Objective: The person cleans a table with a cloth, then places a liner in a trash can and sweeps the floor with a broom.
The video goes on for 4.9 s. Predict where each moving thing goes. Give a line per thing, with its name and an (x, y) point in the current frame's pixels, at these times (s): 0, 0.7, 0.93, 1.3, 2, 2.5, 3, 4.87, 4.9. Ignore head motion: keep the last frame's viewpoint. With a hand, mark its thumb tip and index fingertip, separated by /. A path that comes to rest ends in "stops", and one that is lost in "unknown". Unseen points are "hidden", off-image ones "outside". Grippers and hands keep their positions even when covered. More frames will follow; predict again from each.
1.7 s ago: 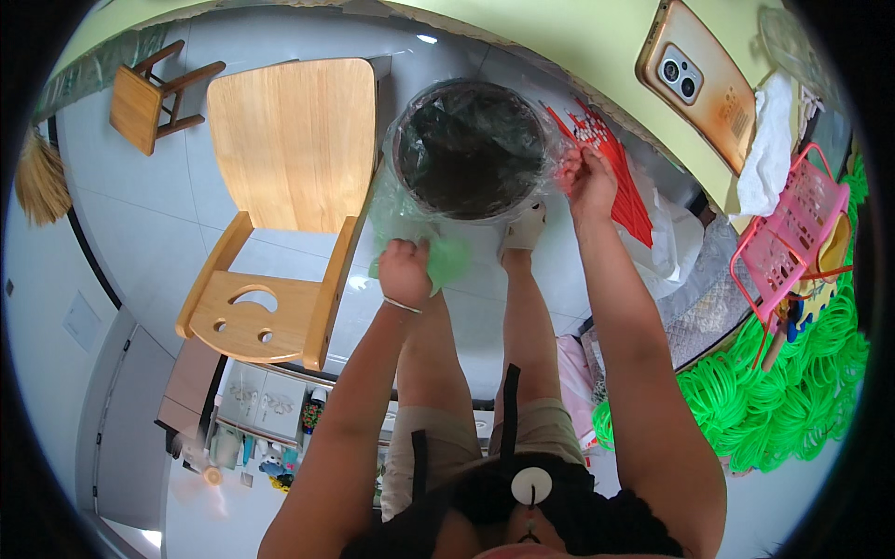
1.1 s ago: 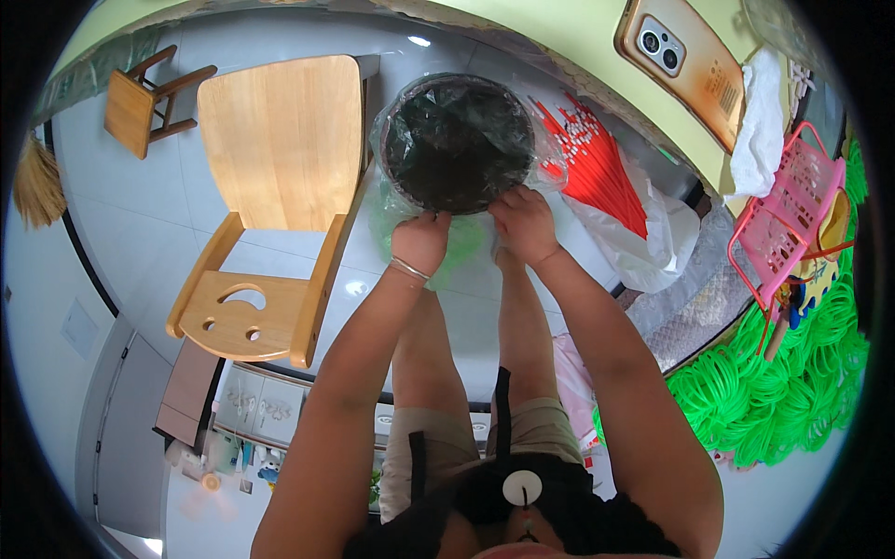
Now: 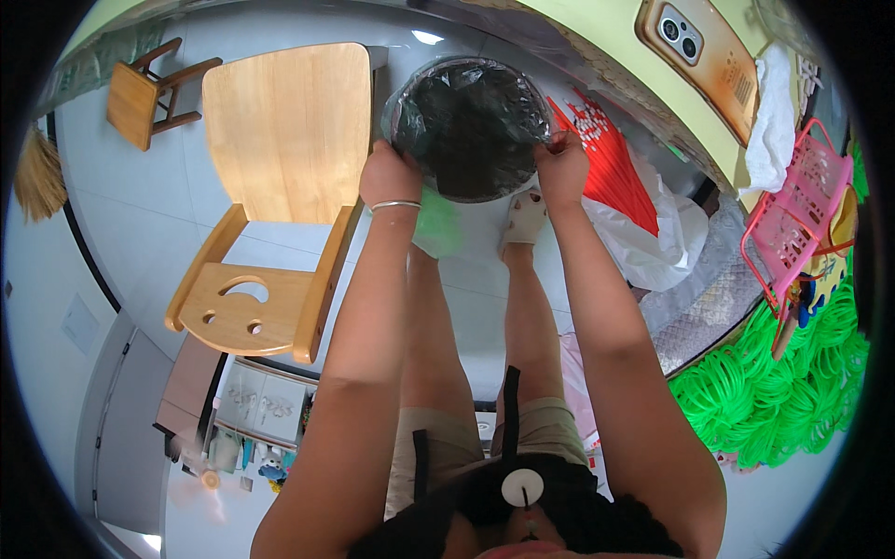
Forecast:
black trash can: (468, 130) (479, 143) (476, 146) (472, 146) (479, 146) (473, 146) (473, 144) hidden hidden
clear plastic liner: (468, 127) (478, 142) (475, 147) (470, 148) (475, 146) (471, 146) (473, 142) hidden hidden
green plastic bag: (435, 224) (466, 244) (477, 252) (481, 246) (492, 248) (484, 248) (474, 239) (87, 484) (78, 476)
left hand: (405, 153)/(393, 155) (417, 184)/(430, 180) (423, 199)/(437, 184) (417, 200)/(425, 188) (435, 202)/(441, 197) (432, 204)/(433, 204) (433, 198)/(422, 198) (94, 474)/(92, 467) (89, 471)/(87, 464)
right hand: (542, 147)/(553, 145) (561, 166)/(556, 161) (573, 180)/(563, 175) (554, 181)/(546, 181) (552, 188)/(547, 190) (534, 189)/(530, 195) (529, 181)/(526, 186) unknown

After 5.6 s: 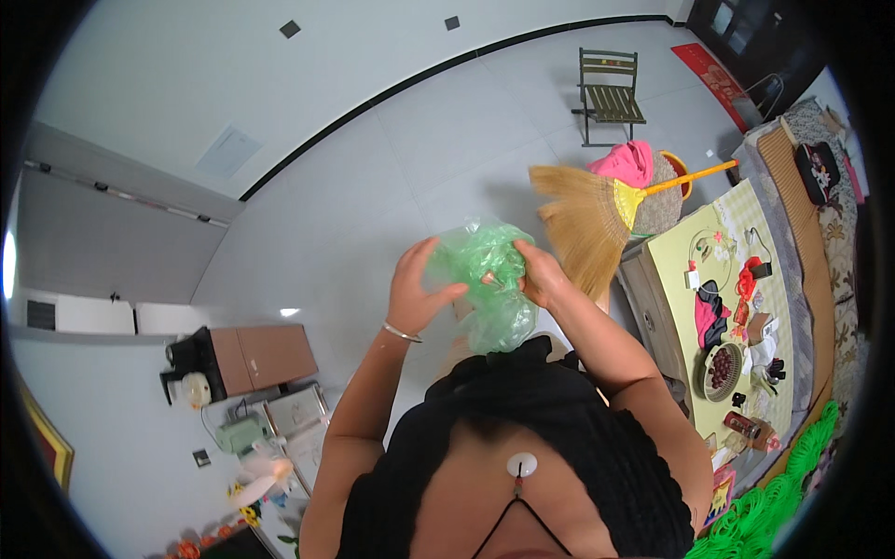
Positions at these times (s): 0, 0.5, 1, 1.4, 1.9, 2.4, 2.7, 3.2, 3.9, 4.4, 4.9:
green plastic bag: (487, 277) (451, 153) (507, 75) (533, 56) (626, 58) (650, 111) (667, 144) (667, 161) (649, 173) (662, 174) (650, 175)
left hand: (441, 271)/(431, 249) (407, 121)/(408, 114) (466, 63)/(478, 57) (503, 31)/(504, 30) (583, 42)/(592, 47) (649, 96)/(650, 101) (670, 133)/(671, 139) (678, 154)/(677, 161) (663, 175)/(665, 180) (678, 174)/(679, 176) (678, 184)/(678, 183)
right hand: (513, 240)/(497, 247) (495, 154)/(500, 154) (502, 66)/(509, 51) (588, 71)/(589, 70) (626, 77)/(633, 75) (659, 134)/(656, 134) (666, 154)/(664, 155) (663, 181)/(662, 179) (641, 199)/(643, 200) (655, 211)/(654, 214) (635, 202)/(633, 206)

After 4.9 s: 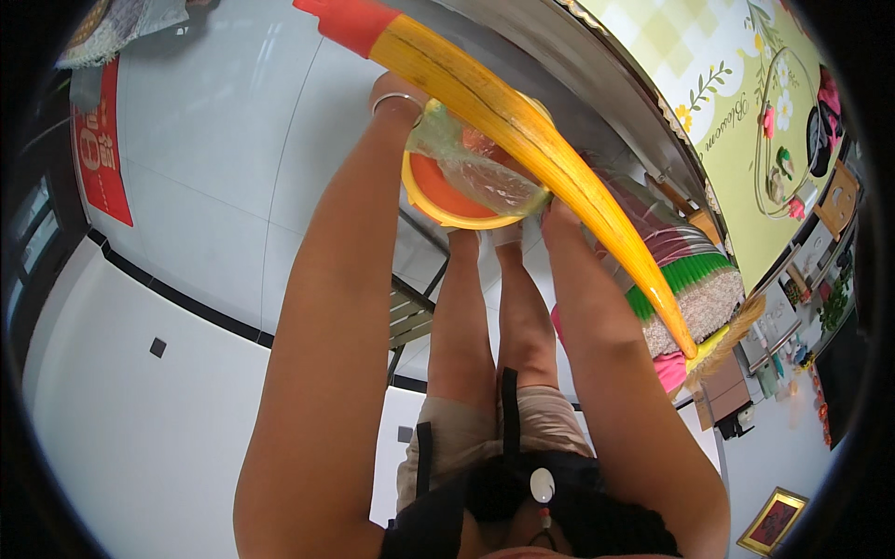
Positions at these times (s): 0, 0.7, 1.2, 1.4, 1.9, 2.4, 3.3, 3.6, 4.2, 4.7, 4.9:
green plastic bag: (475, 168) (482, 157) (475, 154) (481, 154) (486, 160) (478, 156) (479, 153) (463, 149) (468, 158) stops
orange bucket with yellow rim: (475, 165) (475, 165) (475, 165) (482, 154) (488, 158) (479, 154) (480, 149) (463, 147) (468, 155) stops
left hand: (435, 78)/(418, 74) (422, 207)/(424, 203) (395, 171)/(392, 165) (413, 145)/(402, 142) (420, 148)/(401, 151) (413, 175)/(394, 177) (422, 181)/(403, 183) (404, 166)/(384, 157) (389, 145)/(382, 148) (394, 167)/(393, 168) (390, 166)/(387, 166)
right hand: (559, 178)/(562, 172) (507, 243)/(505, 224) (535, 210)/(536, 209) (540, 192)/(545, 196) (543, 190)/(557, 197) (536, 193)/(545, 198) (534, 192)/(547, 194) (524, 188)/(541, 184) (534, 179)/(539, 176) (546, 175)/(547, 181) (549, 174)/(550, 179)

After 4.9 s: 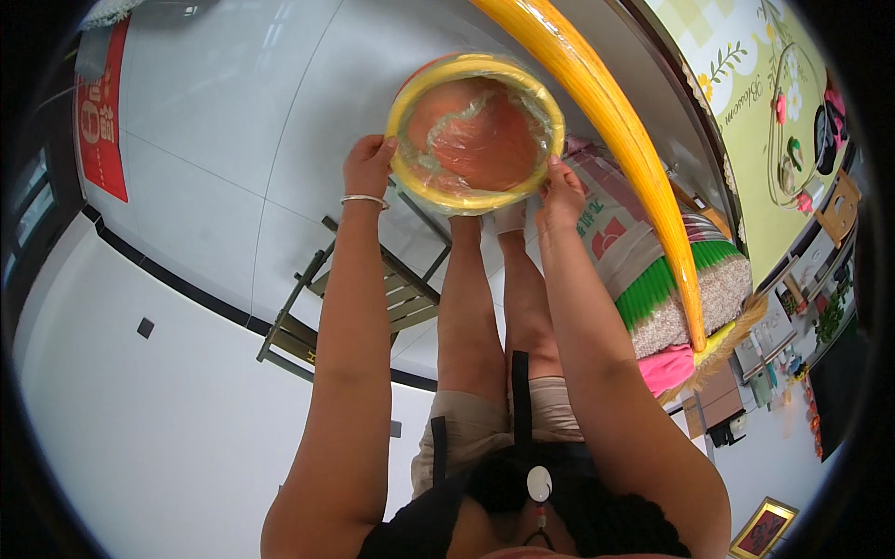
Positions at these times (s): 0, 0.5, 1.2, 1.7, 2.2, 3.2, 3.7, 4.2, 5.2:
green plastic bag: (475, 134) (477, 133) (487, 116) stops
orange bucket with yellow rim: (475, 134) (476, 133) (481, 108) stops
straw broom with yellow handle: (691, 310) (691, 310) (691, 310) (684, 328) (719, 311) (657, 371) (687, 361) (670, 368) (634, 384)
pink cloth: (666, 369) (666, 369) (666, 369) (666, 369) (666, 369) (685, 469) hidden outside outside
left hand: (399, 138)/(395, 140) (394, 127)/(393, 128) (388, 254)/(383, 246) (369, 406)/(370, 407) (390, 414)/(382, 412) (678, 492)/(689, 463) unknown
right hand: (557, 158)/(557, 163) (552, 158)/(550, 158) (666, 312)/(656, 259) (709, 310)/(706, 290) (738, 394)/(735, 386) (677, 425)/(671, 427) (699, 409)/(698, 408) (679, 429)/(679, 428) (654, 447)/(654, 449)

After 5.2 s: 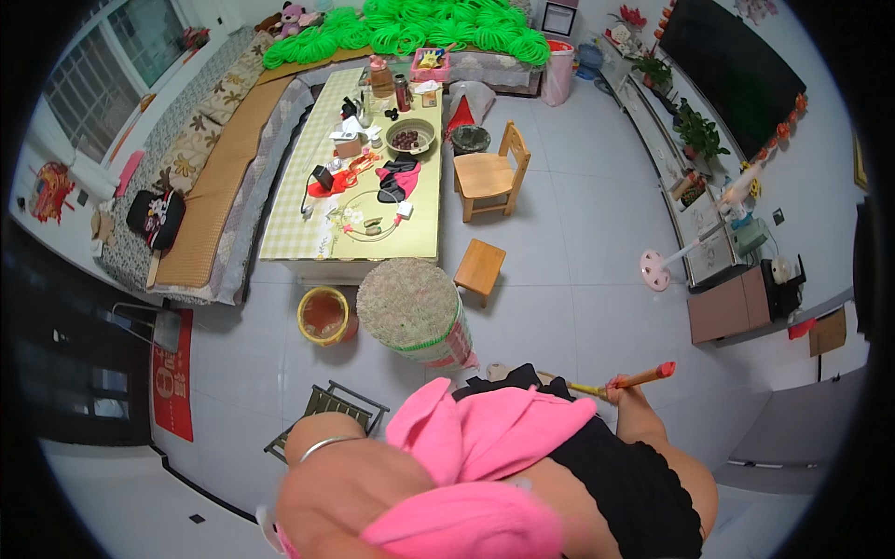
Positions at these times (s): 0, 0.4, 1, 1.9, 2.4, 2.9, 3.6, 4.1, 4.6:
straw broom with yellow handle: (594, 390) (601, 355) (587, 369) (661, 376) (662, 492) (694, 481) (744, 464) (801, 383) (807, 338)
pink cloth: (468, 461) (451, 357) (397, 310) (397, 310) (397, 310) hidden hidden hidden hidden
left hand: outside (453, 304)/(449, 268) (411, 385)/(397, 381) (383, 375)/(381, 378) (550, 384)/(542, 377) (607, 361)/(599, 357) (745, 357)/(741, 354) (739, 350)/(735, 348) (786, 332)/(782, 334)
right hand: (622, 380)/(622, 381) (618, 354)/(614, 356) (607, 365)/(606, 366) (657, 396)/(654, 398) (643, 480)/(642, 483) (681, 486)/(680, 488) (732, 470)/(732, 471) (788, 397)/(787, 399) (797, 356)/(796, 358)

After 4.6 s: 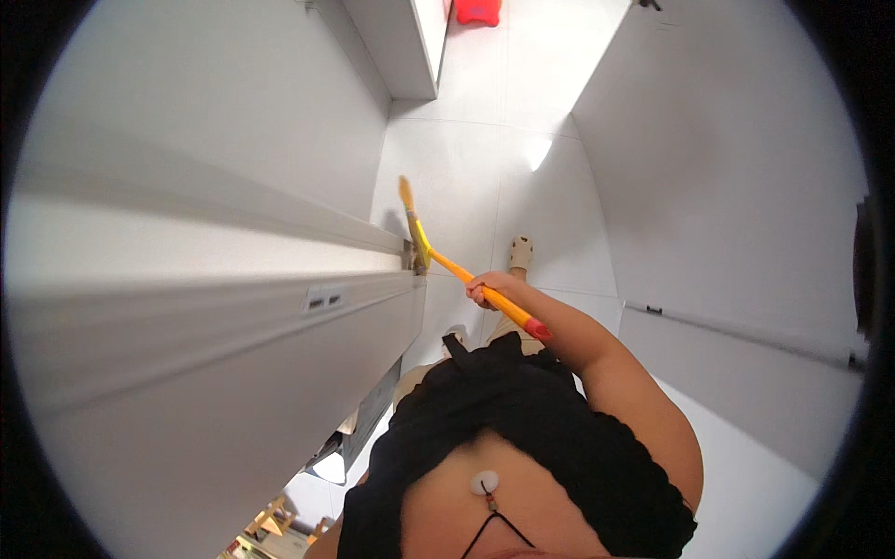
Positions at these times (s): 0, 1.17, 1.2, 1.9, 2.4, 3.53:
straw broom with yellow handle: (427, 249) (490, 77) (493, 71) (503, 2) outside outside
left hand: (391, 313)/(394, 319) (402, 229)/(400, 237) (400, 222)/(400, 231) (424, 59)/(422, 69) (446, 19)/(444, 27) outside
right hand: (467, 285)/(471, 289) (515, 94)/(516, 96) (519, 87)/(521, 90) (533, 19)/(533, 21) outside outside

